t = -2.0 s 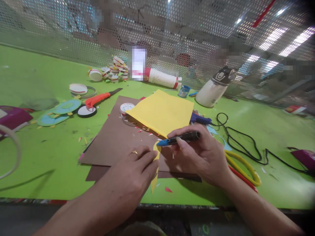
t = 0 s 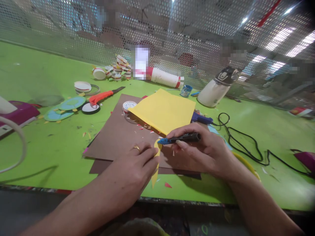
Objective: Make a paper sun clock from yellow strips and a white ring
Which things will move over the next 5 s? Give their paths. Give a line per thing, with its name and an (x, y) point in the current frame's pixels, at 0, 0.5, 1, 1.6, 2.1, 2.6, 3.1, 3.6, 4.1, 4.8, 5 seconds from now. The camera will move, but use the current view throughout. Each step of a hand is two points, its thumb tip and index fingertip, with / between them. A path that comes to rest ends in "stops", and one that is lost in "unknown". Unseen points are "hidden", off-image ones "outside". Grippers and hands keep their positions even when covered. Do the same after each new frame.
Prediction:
blue and black marker: (179, 139) (194, 130) (196, 129) (184, 134) (182, 134) (181, 135) (181, 135) (178, 135) (179, 137) stops
right hand: (180, 145)/(175, 137) (198, 127)/(194, 124) (201, 122)/(199, 124) (188, 129)/(185, 129) (183, 130)/(182, 130) (179, 132)/(181, 132) (181, 131)/(180, 131) (178, 132)/(177, 131) (180, 135)/(176, 133) (183, 132)/(183, 130) (180, 132)/(181, 131)

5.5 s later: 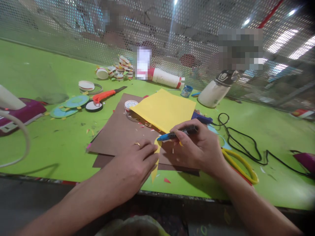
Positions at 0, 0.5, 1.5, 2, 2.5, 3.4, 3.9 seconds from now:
blue and black marker: (178, 134) (194, 125) (217, 84) (202, 75) (196, 82) stops
narrow yellow paper cutout: (157, 159) (157, 159) (157, 159) (157, 159) (157, 159) (158, 152) (158, 146)
left hand: (154, 166)/(160, 161) (155, 166)/(160, 161) (154, 167)/(158, 168) (155, 163)/(159, 162) unknown
right hand: (176, 132)/(176, 130) (198, 122)/(197, 122) (227, 69)/(225, 71) (204, 67)/(206, 66) (200, 80)/(201, 79) (154, 164)/(161, 158) (155, 163)/(162, 164)

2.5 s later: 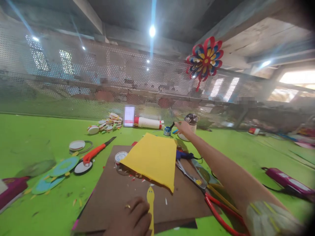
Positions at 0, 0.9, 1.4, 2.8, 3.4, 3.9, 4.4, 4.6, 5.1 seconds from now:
narrow yellow paper cutout: (151, 208) (152, 208) (151, 200) (157, 195) (156, 183) (158, 187) (156, 192) (155, 189) (153, 183)
right hand: (174, 124)/(175, 122) (150, 227)/(157, 215) (151, 226)/(158, 224) (157, 180)/(161, 176) (160, 174)/(161, 172) (159, 176)/(161, 175) (157, 180)/(160, 179) (158, 178)/(159, 176) (158, 175)/(160, 175)

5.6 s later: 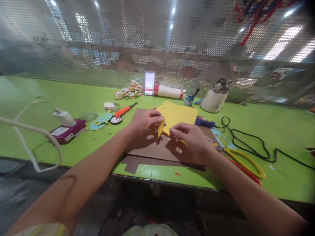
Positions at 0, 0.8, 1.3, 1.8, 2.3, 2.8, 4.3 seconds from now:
narrow yellow paper cutout: (161, 127) (146, 108) (144, 106) (137, 104) (134, 146) (115, 155) (105, 181)
large scissors with red and yellow handles: (231, 157) (231, 157) (231, 157) (231, 157) (231, 157) (224, 155) hidden
small brown paper piece: (131, 167) (129, 171) (131, 168) (142, 158) (138, 160) (134, 158) (122, 172)
left hand: (165, 118)/(163, 121) (148, 109)/(143, 100) (149, 112)/(146, 101) (140, 110)/(147, 112) (141, 162)/(140, 168) (125, 157)/(124, 160) (116, 173)/(115, 189)
right hand: (170, 131)/(171, 135) (129, 182)/(130, 171) (138, 166)/(130, 165) (145, 163)/(140, 160) (148, 162)/(141, 160) (234, 160)/(227, 158) unknown

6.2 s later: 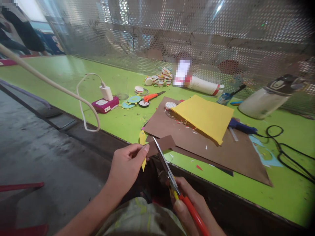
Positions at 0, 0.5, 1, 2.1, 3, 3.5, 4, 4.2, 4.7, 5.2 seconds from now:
narrow yellow paper cutout: (143, 149) (137, 147) (141, 128) (137, 124) (141, 117) (147, 115) (147, 119) (177, 114) (217, 106) (215, 113)
large scissors with red and yellow handles: (179, 194) (181, 197) hidden (276, 176) stops
small brown paper piece: (153, 147) (145, 146) (149, 131) (146, 128) (149, 120) (154, 118) (156, 123) (186, 121) (222, 115) (195, 109)
brown paper offcut: hidden (163, 145) (163, 145) (154, 148) (151, 147) hidden hidden hidden hidden hidden
left hand: (150, 147)/(148, 159) (143, 144)/(141, 158) (149, 128)/(148, 136) (144, 123)/(145, 128) (150, 117)/(151, 119) (153, 114)/(154, 119) (154, 119)/(155, 120) (188, 117)/(187, 121) (225, 114)/(221, 121) (202, 106)/(199, 112)

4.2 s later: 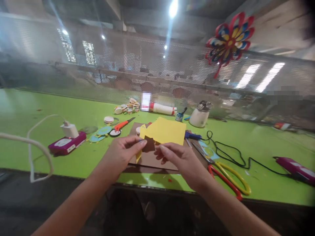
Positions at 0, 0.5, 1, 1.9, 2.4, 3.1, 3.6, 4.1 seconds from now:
narrow yellow paper cutout: (141, 142) (166, 130) (169, 134) (163, 139) (160, 137) (158, 134) stops
small brown paper piece: (149, 145) (171, 136) (157, 133) (159, 137) (157, 135) (162, 134) stops
left hand: (148, 143)/(149, 145) (171, 134)/(171, 140) (160, 129)/(160, 134) (165, 138)/(163, 140) (163, 137)/(163, 136) (162, 135)/(162, 135) (161, 134)/(160, 135) (159, 133)/(159, 136)
right hand: (161, 150)/(155, 153) (172, 123)/(171, 129) (171, 127)/(172, 132) (163, 135)/(166, 138) (163, 133)/(163, 133) (164, 134)/(165, 130) (180, 118)/(180, 118) unknown

